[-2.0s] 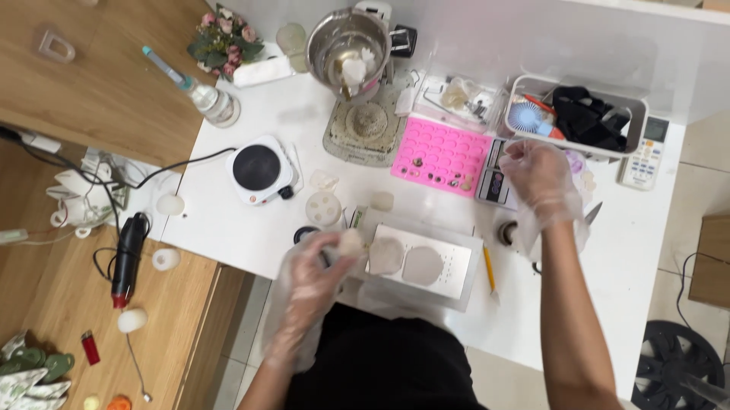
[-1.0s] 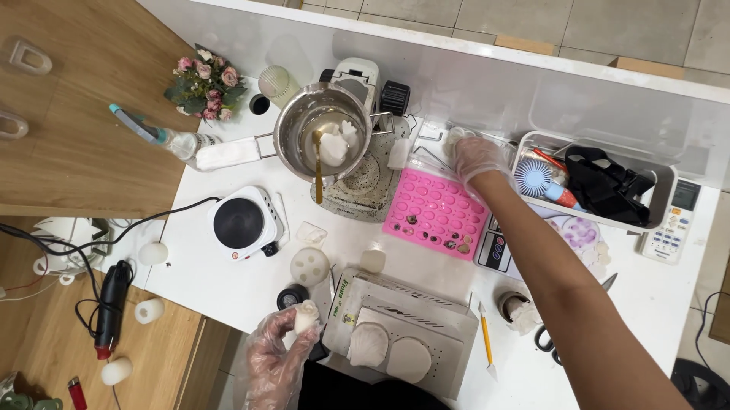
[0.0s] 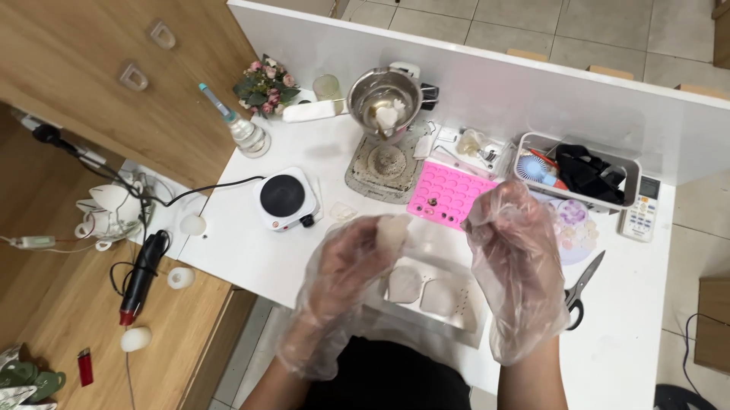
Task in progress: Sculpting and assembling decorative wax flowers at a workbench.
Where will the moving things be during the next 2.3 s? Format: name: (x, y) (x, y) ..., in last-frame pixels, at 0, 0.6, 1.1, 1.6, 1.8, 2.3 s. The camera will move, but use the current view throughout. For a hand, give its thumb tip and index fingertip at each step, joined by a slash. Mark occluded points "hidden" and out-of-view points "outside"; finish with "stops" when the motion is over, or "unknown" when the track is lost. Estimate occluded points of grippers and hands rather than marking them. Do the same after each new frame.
white wax flower: (391, 233) (406, 219) (403, 202) (413, 213) (413, 217) (434, 268)
left hand: (389, 250)/(399, 223) (381, 221)/(426, 214) (384, 205)/(420, 203) (401, 210)/(428, 226) (402, 213)/(426, 219) (420, 264)/(457, 266)
right hand: (502, 211)/(502, 199) (450, 267)/(455, 264) (412, 265)/(420, 266) (421, 289)/(427, 277) (455, 320)/(456, 306) (617, 372)/(621, 370)

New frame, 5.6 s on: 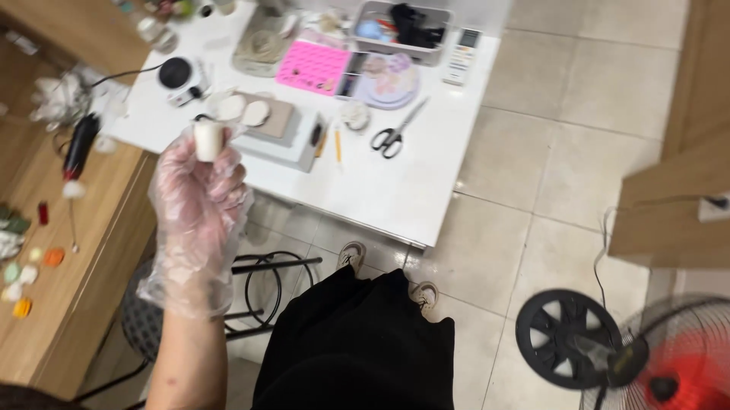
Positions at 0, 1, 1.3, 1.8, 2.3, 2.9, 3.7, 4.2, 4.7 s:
white wax flower: (208, 140) (172, 49) (137, 39) (158, 41) (167, 39) (167, 43) (161, 31) outside outside
awl with wooden handle: (322, 139) hidden hidden hidden hidden hidden (277, 134) outside outside
left hand: (187, 134)/(223, 135) (157, 43)/(184, 49) (126, 34)/(147, 39) (151, 34)/(167, 35) (155, 32)/(175, 35) (157, 32)/(179, 40) (152, 23)/(166, 32) outside outside
right hand: (708, 261)/(708, 272) (357, 190)/(360, 196) (357, 182)/(367, 182) (349, 164)/(357, 174) (338, 152)/(348, 157) (337, 150)/(347, 153) (347, 158)/(356, 172) (164, 63)/(177, 66) (153, 19)/(161, 25)

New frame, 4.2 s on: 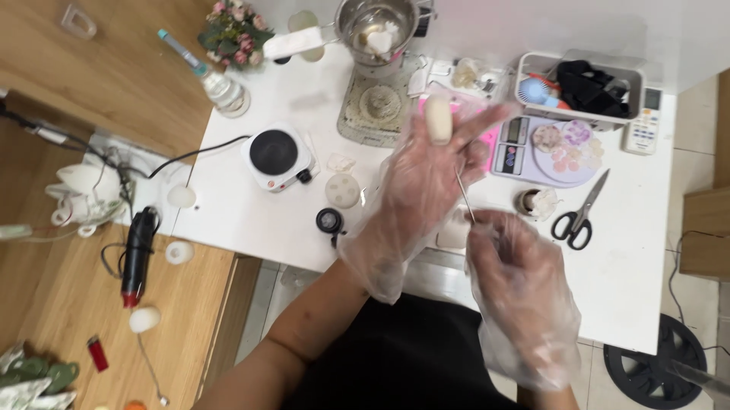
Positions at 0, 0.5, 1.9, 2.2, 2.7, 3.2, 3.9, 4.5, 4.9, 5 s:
white wax flower: (438, 118) (464, 98) (507, 119) (519, 117) (517, 125) (510, 124) (504, 123) (494, 124) (453, 97) (456, 97)
awl with wooden handle: (472, 219) (484, 175) (509, 172) hidden hidden hidden hidden (487, 161) (476, 140) (480, 140)
left hand: (415, 105)/(461, 120) (429, 90)/(501, 96) (490, 131)/(515, 115) (496, 135)/(524, 127) (490, 137)/(517, 112) (486, 138)/(508, 119) (483, 144)/(499, 123) (468, 138)/(495, 126) (429, 93)/(476, 86) (430, 95)/(476, 87)
right hand: (475, 235)/(471, 225) (486, 181)/(481, 180) (505, 179)/(507, 166) (522, 177)/(525, 167) (515, 178)/(518, 174) (506, 170)/(510, 168) (500, 168)/(508, 167) (484, 165)/(492, 153) (472, 156)/(500, 151) (478, 155)/(504, 158)

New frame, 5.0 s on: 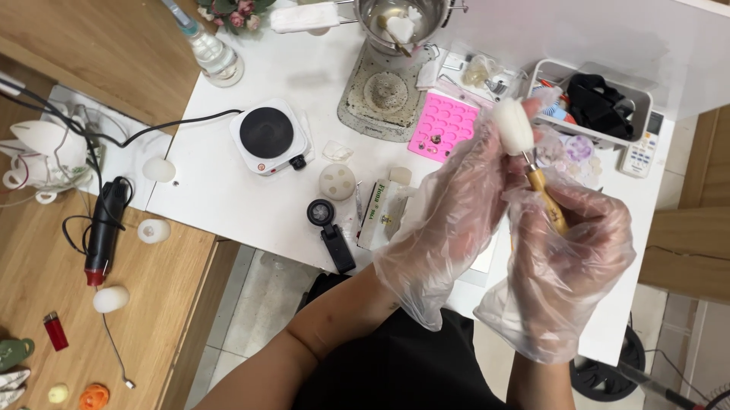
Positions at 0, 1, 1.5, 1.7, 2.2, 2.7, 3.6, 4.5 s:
white wax flower: (512, 125) (521, 139) (535, 143) (540, 149) (575, 169) (498, 118) (471, 110) (508, 133)
awl with wooden handle: (536, 180) (543, 179) (550, 176) (552, 179) (537, 176) (523, 174) (540, 204) (529, 177)
left hand: (489, 122)/(531, 114) (505, 138)/(546, 134) (528, 148)/(563, 139) (526, 157)/(564, 136) (582, 206)/(570, 162) (490, 124)/(514, 110) (452, 109)/(493, 98) (486, 134)/(530, 128)
right hand: (533, 197)/(560, 203) (532, 204)/(558, 197) (544, 189)/(552, 202) (559, 192)/(555, 198) (586, 202)/(561, 171) (536, 179)/(532, 191) (561, 215)/(558, 224) (527, 188)/(543, 190)

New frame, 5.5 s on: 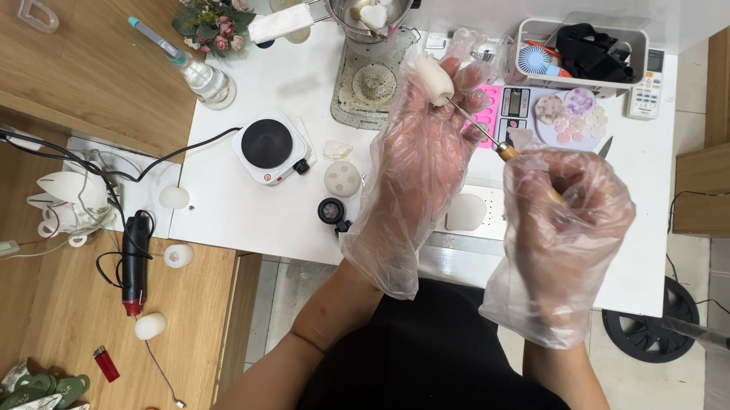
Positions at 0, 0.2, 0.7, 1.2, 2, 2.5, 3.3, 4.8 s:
white wax flower: (433, 80) (439, 83) (453, 88) (469, 96) (441, 105) (425, 193) hidden (413, 210)
awl with wooden handle: (506, 153) (505, 151) (498, 138) (510, 139) (619, 188) (673, 208) (568, 173) (432, 83)
left hand: (410, 80)/(454, 62) (419, 86)/(459, 64) (439, 91)/(473, 74) (454, 96)/(494, 88) (429, 97)/(478, 90) (452, 199)/(439, 185) (507, 188)/(497, 169) outside
right hand: (530, 163)/(524, 176) (527, 164)/(528, 165) (515, 152)/(516, 160) (519, 155)/(521, 153) (628, 202)/(630, 198) (678, 224)/(681, 223) (590, 189)/(560, 179) (438, 96)/(433, 104)

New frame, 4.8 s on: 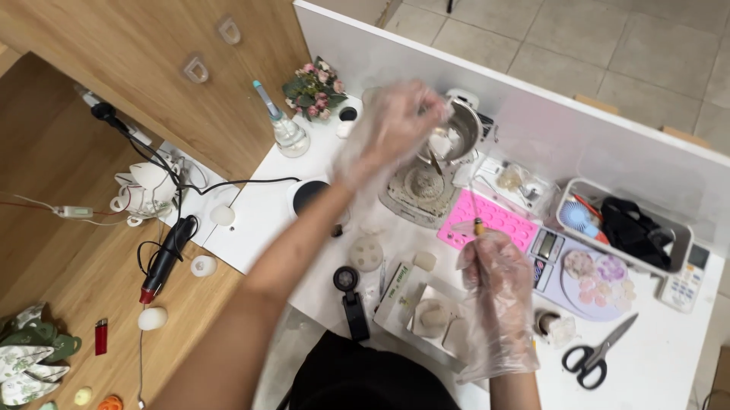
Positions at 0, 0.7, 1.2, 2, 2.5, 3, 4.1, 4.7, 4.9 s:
awl with wooden handle: (479, 227) (660, 342) (628, 354) (623, 344) outside outside (560, 281) (577, 314) (570, 312)
left hand: (446, 109)/(442, 112) (442, 134)/(426, 121) (360, 311)/(364, 314) (367, 304)/(368, 303) (453, 236)/(448, 233) (451, 229)/(447, 227) (494, 288)/(495, 268) (525, 321)/(535, 303) (518, 319)/(525, 307)
right hand: (481, 239)/(476, 243) (660, 358)/(653, 347) (632, 373)/(623, 360) (628, 361)/(622, 352) outside/(649, 402) outside (531, 274)/(524, 285) (522, 299)/(532, 297) (506, 297)/(512, 293)

